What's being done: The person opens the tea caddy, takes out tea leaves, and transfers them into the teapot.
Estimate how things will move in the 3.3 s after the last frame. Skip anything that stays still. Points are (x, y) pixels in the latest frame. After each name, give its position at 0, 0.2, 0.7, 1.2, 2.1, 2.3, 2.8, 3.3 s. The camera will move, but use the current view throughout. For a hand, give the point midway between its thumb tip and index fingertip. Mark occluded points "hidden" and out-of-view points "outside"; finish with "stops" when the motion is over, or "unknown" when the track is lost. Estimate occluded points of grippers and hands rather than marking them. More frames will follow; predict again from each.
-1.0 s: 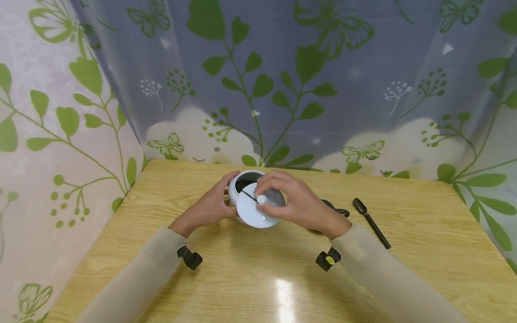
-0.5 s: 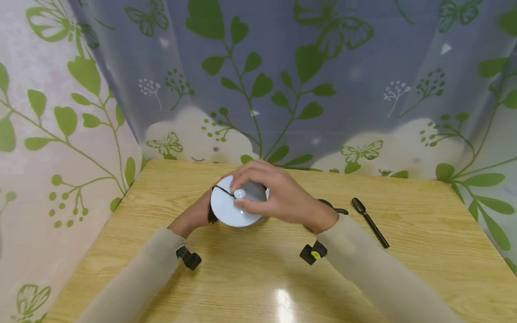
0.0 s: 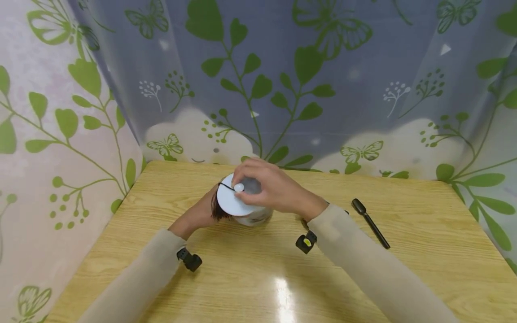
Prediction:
white ceramic caddy lid with dark tassel: (238, 195) (245, 193) (251, 186) stops
right hand: (237, 190) (244, 188) (249, 182) stops

